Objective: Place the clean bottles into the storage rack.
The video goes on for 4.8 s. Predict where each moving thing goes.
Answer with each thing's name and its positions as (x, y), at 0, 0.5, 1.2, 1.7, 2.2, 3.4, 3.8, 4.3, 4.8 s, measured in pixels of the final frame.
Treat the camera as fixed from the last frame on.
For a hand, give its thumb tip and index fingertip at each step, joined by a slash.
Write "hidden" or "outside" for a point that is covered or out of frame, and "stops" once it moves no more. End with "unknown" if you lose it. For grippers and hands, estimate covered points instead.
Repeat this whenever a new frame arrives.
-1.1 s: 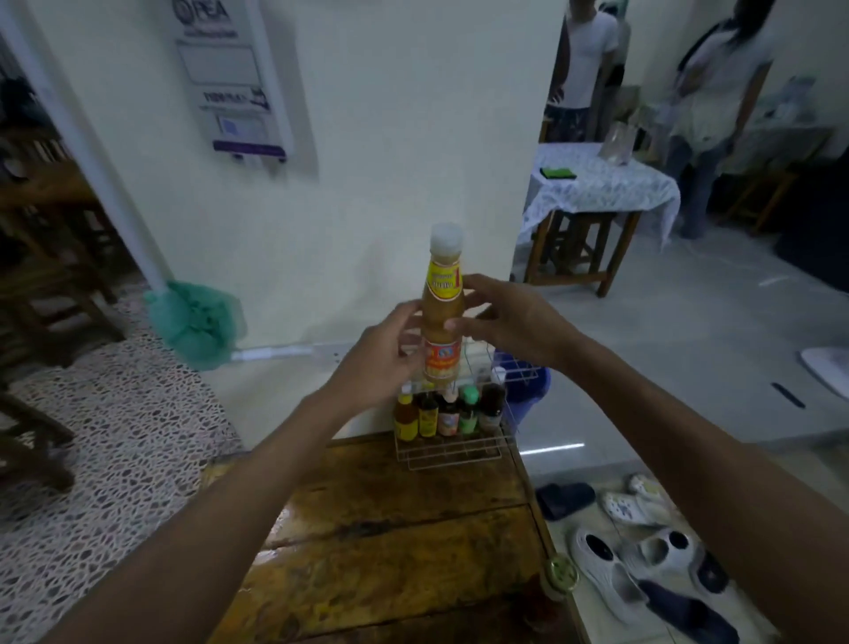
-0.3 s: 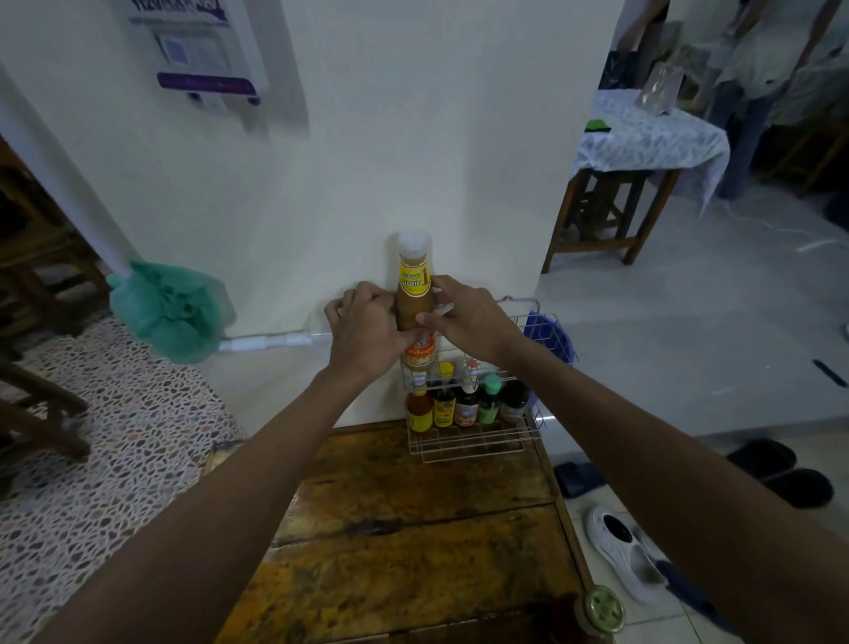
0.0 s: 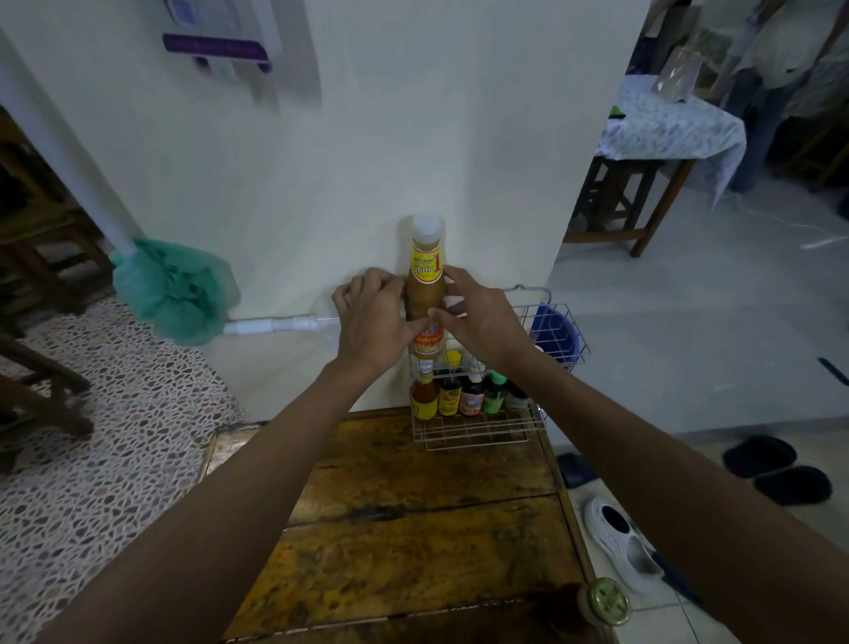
red sauce bottle with gold cap: (585, 611) (585, 611) (585, 611) (585, 611) (585, 611) (495, 270) (479, 289) (469, 292) (469, 293)
left hand: (429, 318)/(405, 290) (433, 317)/(409, 276) (424, 320)/(406, 276) (428, 335)/(402, 282) (536, 618)/(516, 538) (510, 328)/(488, 297) (491, 349)/(468, 309) (491, 347)/(468, 317) (491, 349)/(468, 316)
right hand: (431, 313)/(441, 269) (432, 319)/(446, 273) (427, 321)/(443, 272) (438, 328)/(464, 271) (686, 603)/(684, 546) (489, 273)/(503, 244) (472, 287)/(484, 263) (461, 293)/(474, 270) (464, 311)/(478, 278)

